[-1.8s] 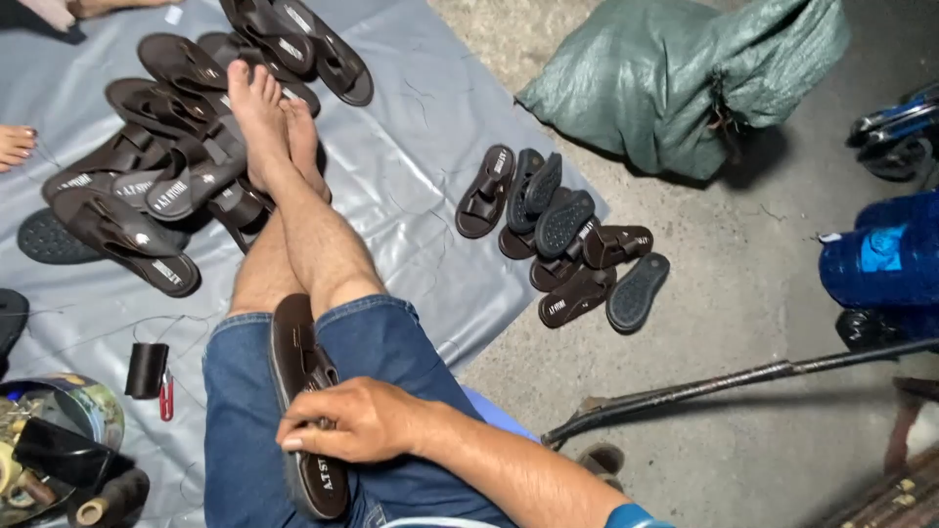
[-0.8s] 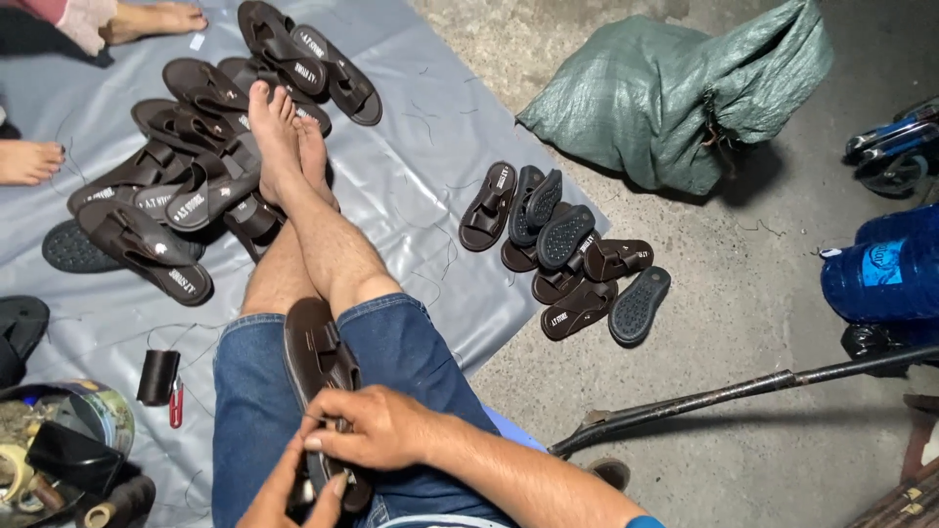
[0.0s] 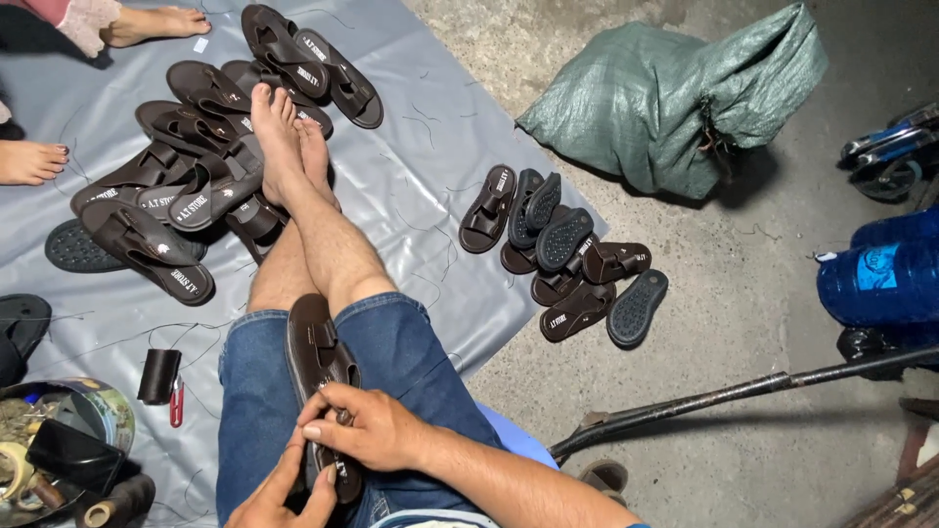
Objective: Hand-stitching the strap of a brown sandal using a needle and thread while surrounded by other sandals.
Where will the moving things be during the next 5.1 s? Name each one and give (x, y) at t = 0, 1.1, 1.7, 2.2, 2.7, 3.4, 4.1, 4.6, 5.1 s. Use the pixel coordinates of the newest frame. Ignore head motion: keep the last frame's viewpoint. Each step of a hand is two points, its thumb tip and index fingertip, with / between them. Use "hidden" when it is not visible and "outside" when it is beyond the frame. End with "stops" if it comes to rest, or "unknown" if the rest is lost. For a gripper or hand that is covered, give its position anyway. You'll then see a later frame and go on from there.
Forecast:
brown sandal: (323, 399) (336, 407) (317, 401) (326, 398) (318, 396) (306, 407) (314, 403) (313, 402) (309, 408)
stitching awl needle: (332, 418) hidden hidden hidden hidden hidden (359, 453) hidden hidden
left hand: (327, 473)/(299, 426) (359, 197)/(355, 166) (317, 500)/(298, 437) (327, 502)/(307, 438) (321, 498)/(293, 436) (265, 514)/(260, 488) (308, 482)/(317, 467) (311, 498)/(318, 491) (288, 520)/(290, 487)
right hand: (308, 429)/(304, 424) (482, 405)/(472, 386) (357, 451)/(313, 456) (363, 466)/(326, 456) (328, 470)/(312, 459) (320, 489)/(294, 471) (381, 457)/(342, 441) (319, 466)/(327, 460) (567, 239)/(568, 234)

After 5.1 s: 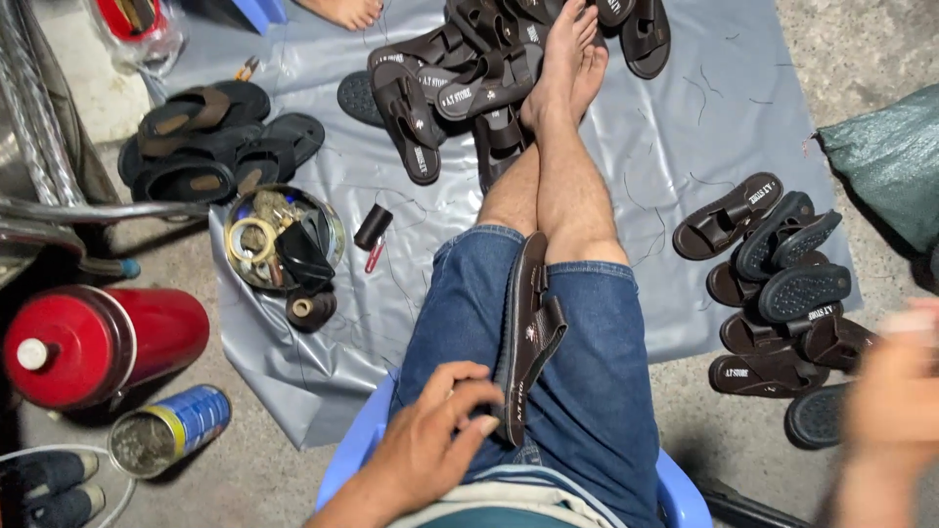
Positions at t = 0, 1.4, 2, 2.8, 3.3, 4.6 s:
left hand: (488, 425)/(495, 397) (513, 437)/(498, 383) (510, 428)/(507, 394) (454, 446)/(461, 436) (480, 416)/(477, 389) (504, 437)/(512, 428)
right hand: (913, 317)/(911, 311) (564, 398)/(520, 376) (546, 410)/(520, 381) (543, 435)/(517, 398) (529, 427)/(508, 398) (539, 431)/(532, 434)

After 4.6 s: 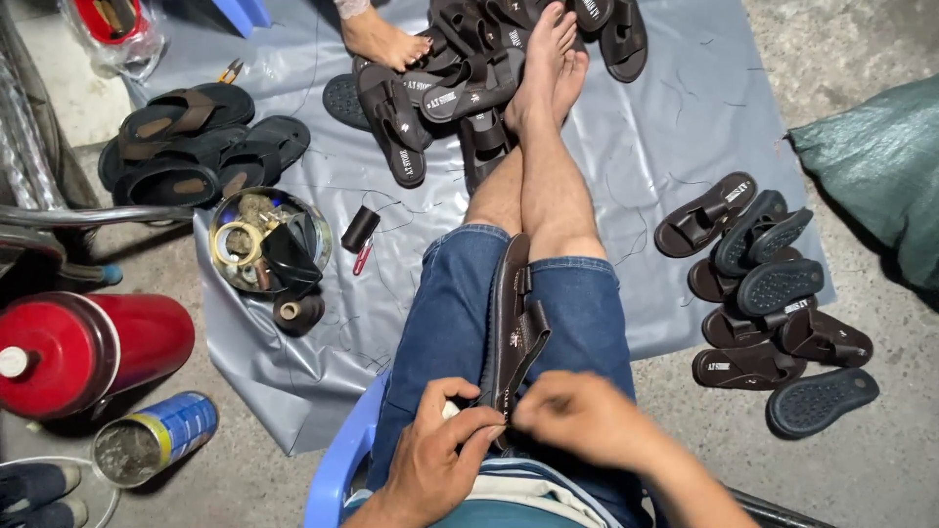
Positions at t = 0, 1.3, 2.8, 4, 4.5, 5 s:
stitching awl needle: hidden (526, 387) hidden hidden (550, 382) (544, 378)
dark stitching thread: hidden hidden hidden hidden (524, 378) (523, 398)
left hand: (491, 429)/(498, 419) (465, 399)/(484, 373) (496, 424)/(498, 386) (462, 394)/(506, 366) (507, 388)/(512, 382) (491, 411)/(499, 406)
right hand: (525, 422)/(518, 425) (514, 384)/(509, 381) (519, 396)/(508, 375) (575, 403)/(522, 374) (536, 406)/(516, 344) (539, 391)/(540, 393)

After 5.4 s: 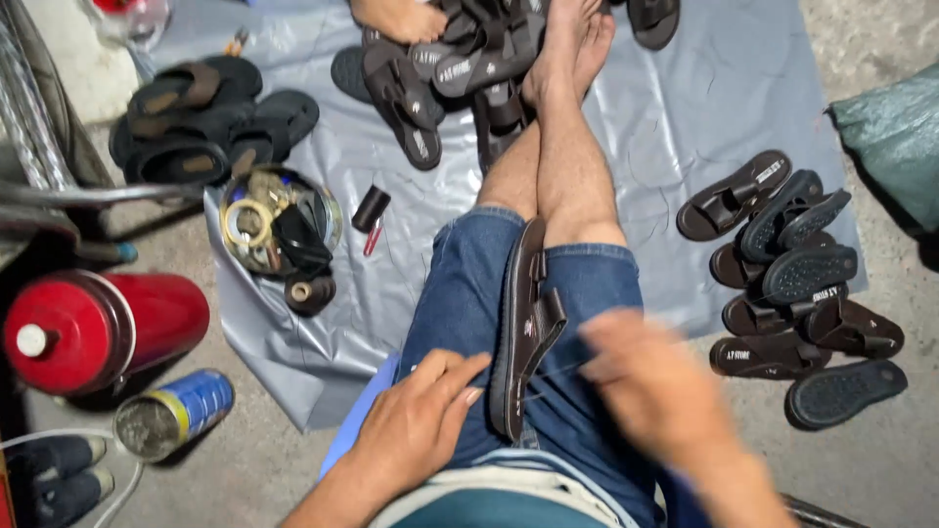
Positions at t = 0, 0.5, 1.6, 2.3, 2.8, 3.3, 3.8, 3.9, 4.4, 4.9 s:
stitching awl needle: (551, 370) (544, 366) hidden hidden hidden hidden (576, 381) (565, 381) hidden hidden
left hand: (474, 396)/(486, 357) (509, 431)/(491, 346) (510, 410)/(497, 374) (505, 405)/(506, 369) (489, 403)/(501, 398) (466, 391)/(519, 355) (526, 388)/(532, 378) (518, 385)/(522, 380) (504, 424)/(508, 412) (460, 394)/(472, 376)
right hand: (606, 377)/(588, 340) (533, 366)/(524, 363) (559, 378)/(513, 355) (523, 373)/(526, 360) (539, 399)/(512, 368) (555, 412)/(515, 370) (568, 411)/(546, 338) (538, 389)/(527, 378) (782, 271)/(823, 306) (545, 392)/(540, 381)

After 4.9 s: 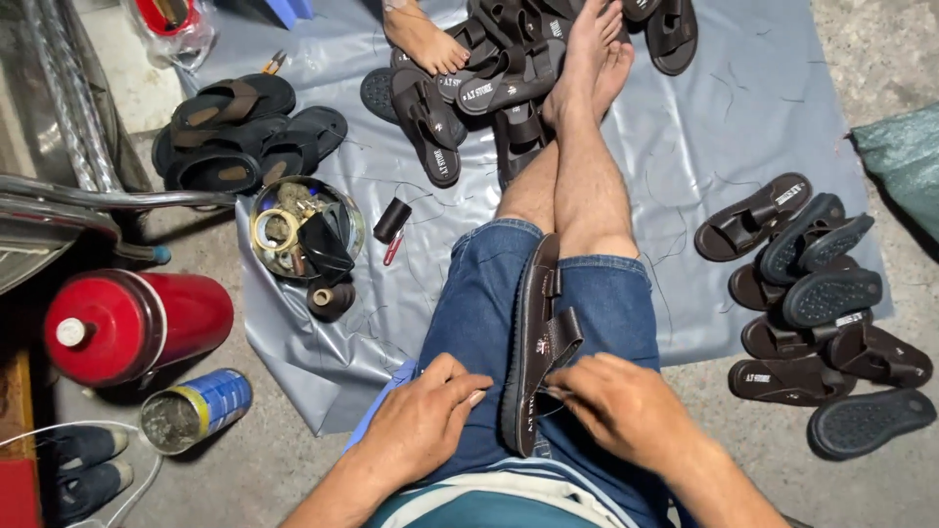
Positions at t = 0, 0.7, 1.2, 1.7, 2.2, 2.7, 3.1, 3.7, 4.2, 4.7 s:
stitching awl needle: hidden (549, 375) hidden hidden hidden hidden hidden hidden hidden (581, 386)
left hand: (475, 398)/(488, 381) (486, 391)/(508, 362) (482, 382)/(498, 358) (517, 416)/(516, 385) (521, 416)/(519, 374) (451, 385)/(453, 369) (472, 406)/(482, 399) (492, 390)/(502, 360) (516, 385)/(537, 352) (529, 390)/(537, 384)
right hand: (559, 398)/(554, 388) (532, 378)/(531, 370) (583, 397)/(532, 369) (573, 392)/(527, 363) (556, 398)/(531, 365) (549, 394)/(528, 369) (550, 393)/(529, 371) (543, 395)/(528, 365) (629, 393)/(577, 351) (550, 387)/(547, 385)

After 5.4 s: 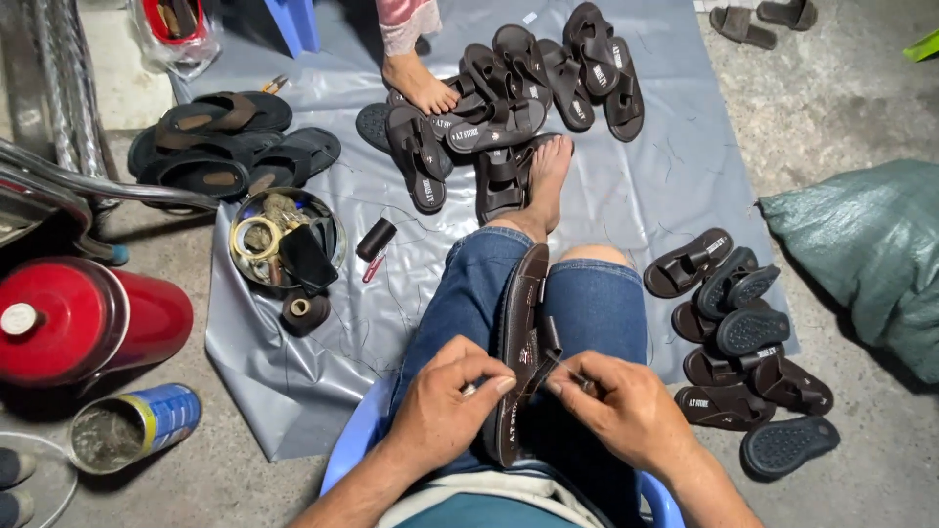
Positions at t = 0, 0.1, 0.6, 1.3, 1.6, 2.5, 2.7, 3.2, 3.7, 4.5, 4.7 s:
brown sandal: (522, 352) (521, 350) (526, 342) (526, 345) (525, 346) (521, 345) (521, 345) (526, 342) (528, 342) (524, 334) (523, 333)
stitching awl needle: (575, 380) (582, 369) (531, 393) hidden hidden (549, 380) hidden hidden hidden hidden hidden
dark stitching thread: (537, 380) (532, 376) (536, 384) (541, 393) (543, 398) hidden hidden hidden hidden hidden hidden
left hand: (507, 381)/(513, 378) (502, 378)/(506, 378) (499, 390)/(502, 391) (498, 416)/(503, 408) (474, 396)/(484, 361) (423, 344)/(449, 349) (385, 331)/(401, 317) (508, 415)/(501, 383) (507, 415)/(502, 379) stops
right hand: (554, 386)/(557, 390) (558, 378)/(557, 343) (512, 409)/(503, 384) (724, 338)/(703, 334) (563, 415)/(566, 355) (540, 408)/(528, 365) (562, 400)/(523, 365) (565, 393)/(517, 368) (567, 396)/(519, 368) (553, 407)/(518, 367) (545, 396)/(517, 366)

